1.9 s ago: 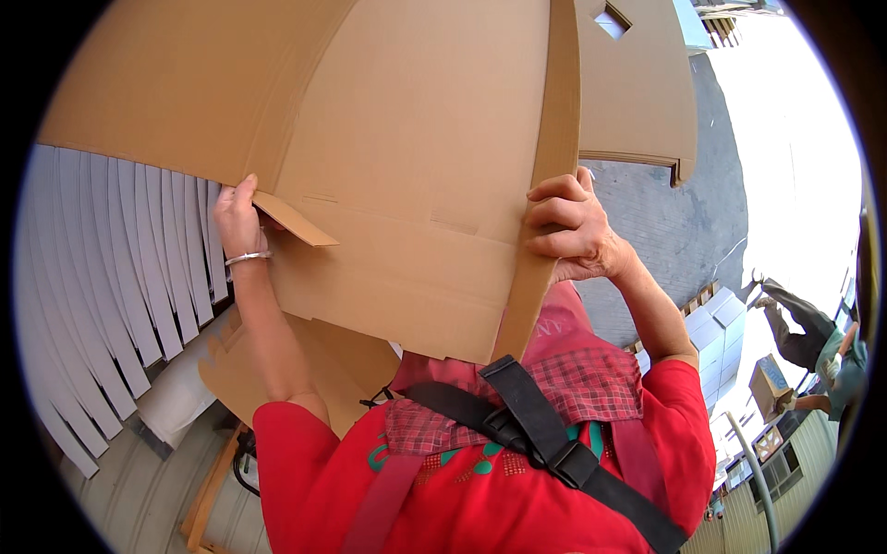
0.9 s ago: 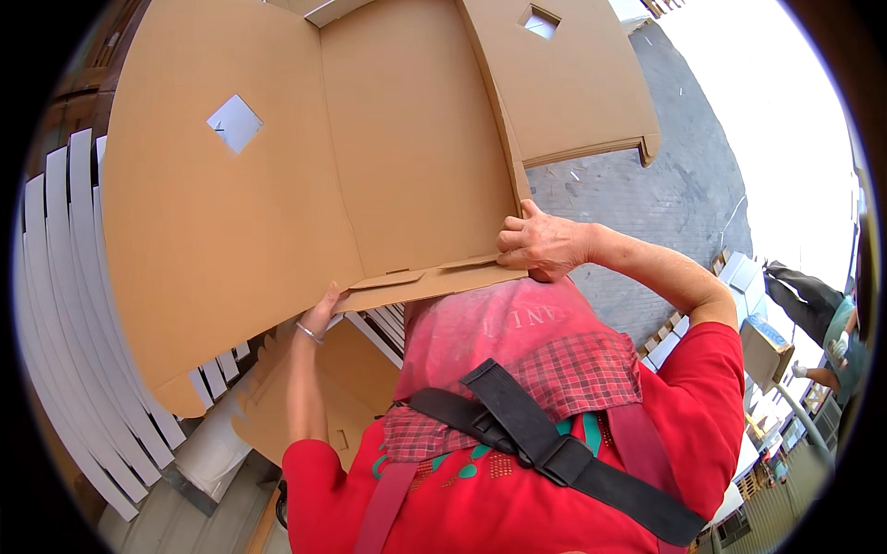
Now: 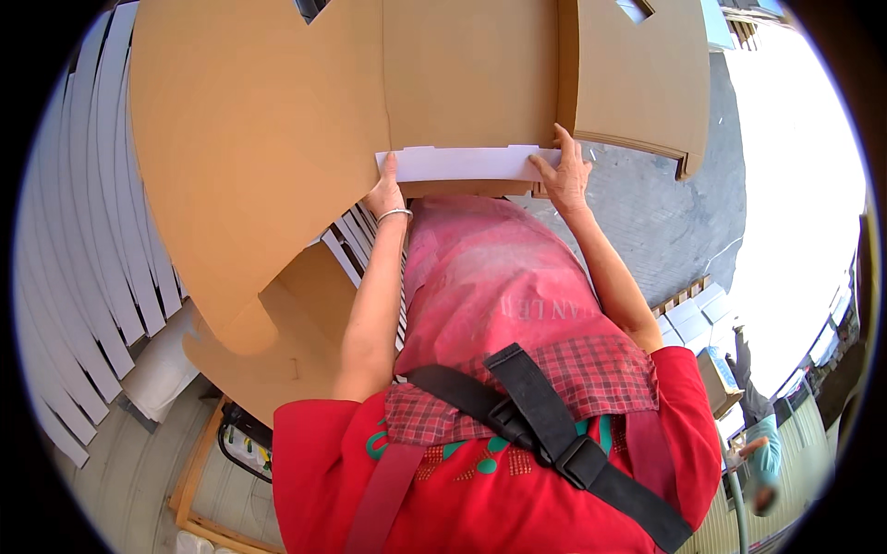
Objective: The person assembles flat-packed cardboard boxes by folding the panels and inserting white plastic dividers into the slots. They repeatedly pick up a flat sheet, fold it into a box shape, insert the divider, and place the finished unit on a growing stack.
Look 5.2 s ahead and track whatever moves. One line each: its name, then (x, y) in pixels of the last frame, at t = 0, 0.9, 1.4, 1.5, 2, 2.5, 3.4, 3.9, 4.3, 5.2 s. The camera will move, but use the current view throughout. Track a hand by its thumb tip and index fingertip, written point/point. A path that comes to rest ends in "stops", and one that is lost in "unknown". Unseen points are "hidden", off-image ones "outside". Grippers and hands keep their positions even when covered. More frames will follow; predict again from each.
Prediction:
brown and white cardboard box with diamond cutout: (395, 80) (375, 98) (391, 82) (387, 68) (328, 95) (263, 298) (325, 524) (320, 426) (319, 415) (317, 402)
left hand: (391, 156)/(370, 156) (430, 172)/(436, 170) (440, 181)/(443, 178) (440, 179)/(442, 176) (173, 65)/(125, 64) (160, 332)/(150, 314) (282, 526)/(275, 528) (294, 476)/(283, 474) (284, 472)/(276, 467) (264, 372)/(244, 374)
right hand: (534, 156)/(551, 126) (491, 174)/(478, 170) (513, 184)/(504, 178) (511, 183)/(501, 178) (567, 98)/(585, 85) (545, 126)/(544, 122) (386, 349)/(375, 333) (430, 311)/(419, 297) (461, 275)/(453, 258) (528, 230)/(525, 214)

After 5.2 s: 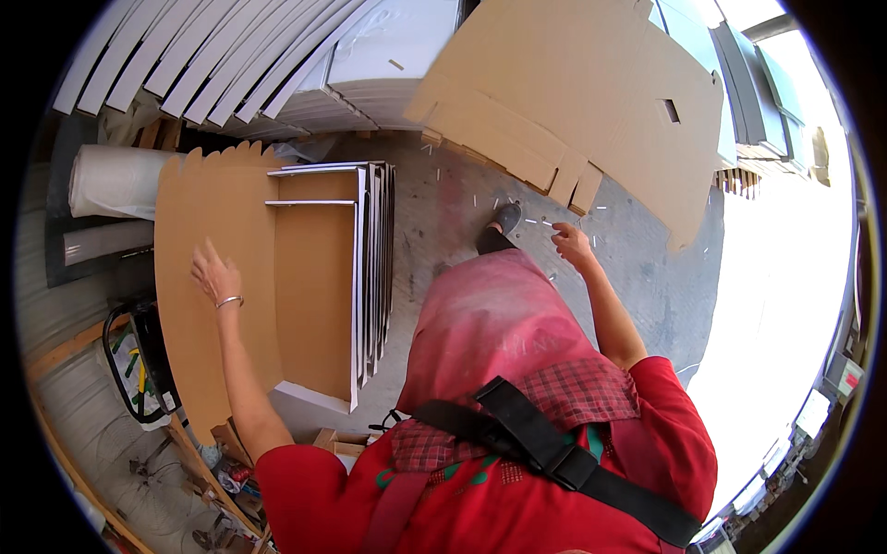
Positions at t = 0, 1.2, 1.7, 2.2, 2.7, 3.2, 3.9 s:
brown and white cardboard box with diamond cutout: (274, 291) (251, 152) stops
brown and white cardboard box with diamond cutout: (582, 97) (588, 77) outside outside (595, 44) (589, 60) (597, 86)
left hand: (218, 256)/(198, 239) (422, 31)/(415, 31) outside outside (448, 58)/(440, 59) (461, 73)/(446, 75) (461, 112)/(479, 102)
right hand: (553, 237)/(552, 226) (657, 160)/(669, 156) (726, 50)/(739, 56) (699, 55)/(694, 53) (606, 118)/(617, 114) (578, 138)/(583, 123) (616, 153)/(630, 149)

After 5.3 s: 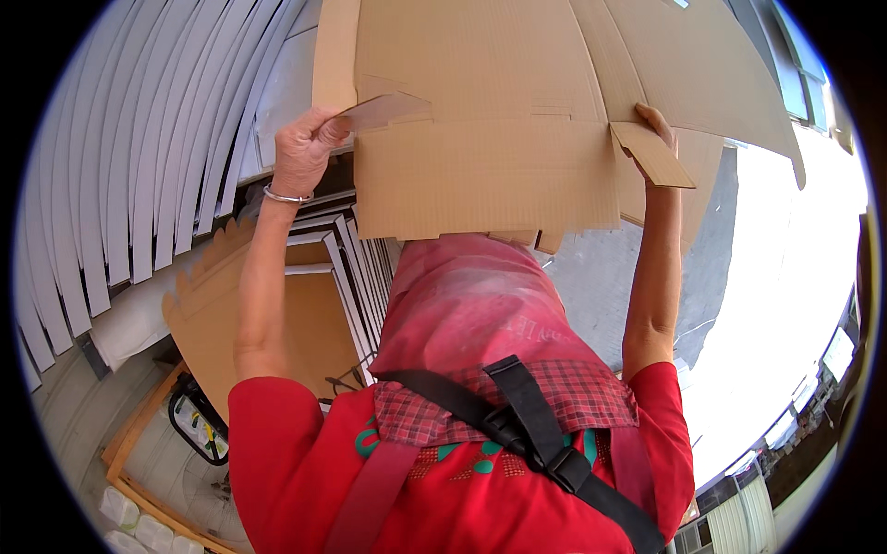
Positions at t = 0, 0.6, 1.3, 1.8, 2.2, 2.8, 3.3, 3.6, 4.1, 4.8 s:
brown and white cardboard box with diamond cutout: (541, 76) (540, 113) (533, 126) (533, 131) (529, 130) (532, 133) (527, 130) (528, 127) (517, 120) (525, 138)
left hand: (343, 123)/(345, 117) (396, 208)/(400, 196) (416, 236)/(411, 215) (393, 239)/(398, 218) (412, 195)/(395, 198) (459, 218)/(477, 182) (461, 203)/(477, 176) (464, 207)/(476, 179) (472, 219)/(476, 182) (424, 216)/(431, 205)
right hand: (642, 106)/(628, 105) (564, 183)/(572, 173) (552, 246)/(555, 213) (530, 227)/(535, 217) (530, 204)/(546, 204) (532, 197)/(549, 200) (481, 185)/(490, 171) (461, 176)/(485, 186) (482, 207)/(482, 181) (491, 219)/(478, 206)

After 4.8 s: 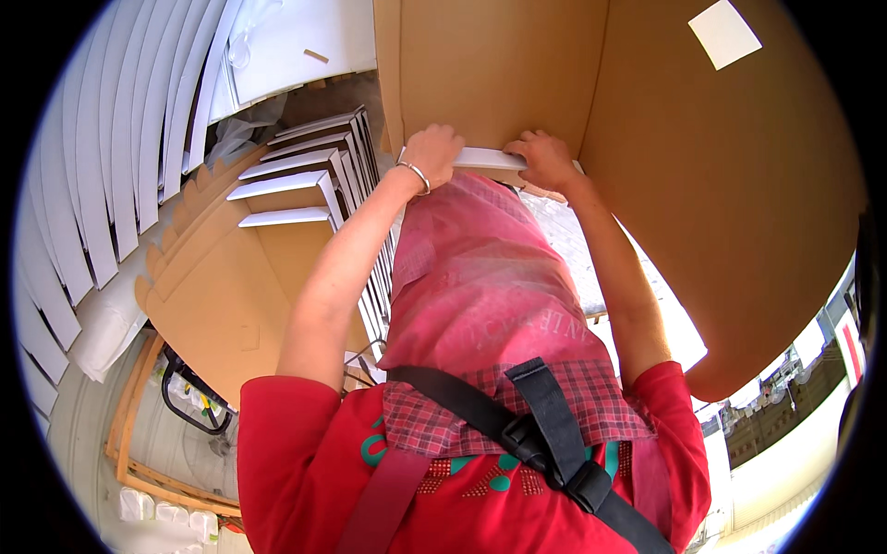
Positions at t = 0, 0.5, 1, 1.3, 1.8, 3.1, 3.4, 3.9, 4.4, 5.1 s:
brown and white cardboard box with diamond cutout: (575, 86) (580, 86) (594, 26) (653, 30) (625, 24) (614, 77) (652, 134) (617, 124) (623, 110) (525, 60)
left hand: (445, 162)/(454, 149) (457, 170)/(463, 164) (462, 138)/(465, 115) (435, 17)/outside (481, 101)/(480, 95) outside outside outside/(476, 10) (453, 16)/(450, 22) (432, 129)/(425, 111)
right hand: (523, 170)/(508, 154) (538, 183)/(531, 168) (553, 185)/(546, 178) (651, 202)/(640, 194) (572, 197)/(570, 162) (560, 234)/(557, 224) (613, 290)/(627, 278) (600, 299)/(615, 288) (692, 287)/(708, 259) (599, 238)/(611, 241)

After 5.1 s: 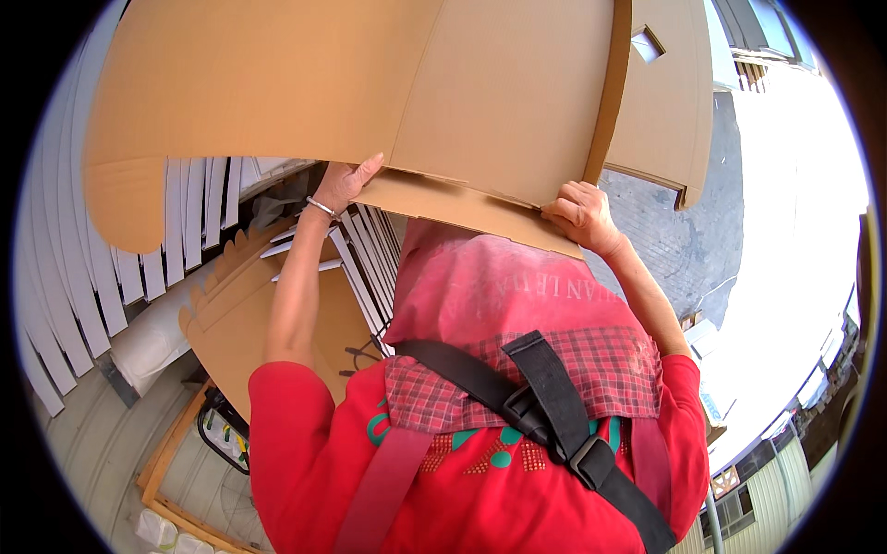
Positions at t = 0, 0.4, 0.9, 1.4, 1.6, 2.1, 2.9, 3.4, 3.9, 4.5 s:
brown and white cardboard box with diamond cutout: (430, 90) (432, 88) (424, 86) (470, 108) (434, 96) (432, 95) (430, 99) (431, 98) (428, 105) (437, 105)
left hand: (383, 157)/(381, 149) (403, 150)/(395, 146) (380, 130)/(386, 152) (406, 153)/(390, 142) (400, 138)/(390, 130) (428, 152)/(408, 146) (436, 160)/(433, 155) (424, 157)/(435, 161) (429, 155)/(433, 159) (435, 155)/(439, 159)
right hand: (546, 214)/(555, 211) (524, 189)/(524, 189) (505, 220)/(514, 198) (511, 201)/(501, 189) (514, 191)/(506, 184) (527, 164)/(528, 146) (495, 197)/(488, 181) (463, 177)/(449, 168) (507, 197)/(501, 183) (572, 142)/(590, 131)

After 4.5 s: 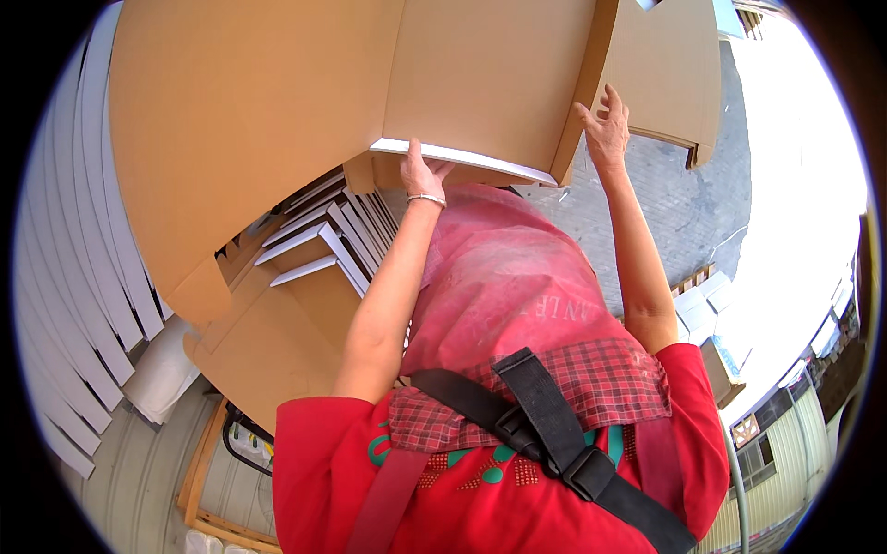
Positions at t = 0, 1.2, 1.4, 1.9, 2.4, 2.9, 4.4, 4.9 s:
brown and white cardboard box with diamond cutout: (409, 80) (345, 281) (330, 342) (341, 387) (323, 364) (302, 351) stops
flat die-cut cardboard sheet: (668, 76) (668, 76) (668, 76) (668, 76) (668, 76) (668, 76) (526, 21) outside
left hand: (414, 137)/(420, 139) (370, 319)/(366, 303) (370, 366)/(369, 357) (409, 362)/(388, 364) (390, 339)/(388, 340) (397, 324)/(384, 323) (322, 132)/(319, 139) (186, 107)/(174, 92)
right hand: (569, 106)/(588, 91) (529, 182)/(505, 158) (440, 281)/(421, 246) (449, 299)/(435, 278) (525, 248)/(525, 232) (554, 232)/(555, 217) (595, 125)/(596, 119) (692, 80)/(721, 54)

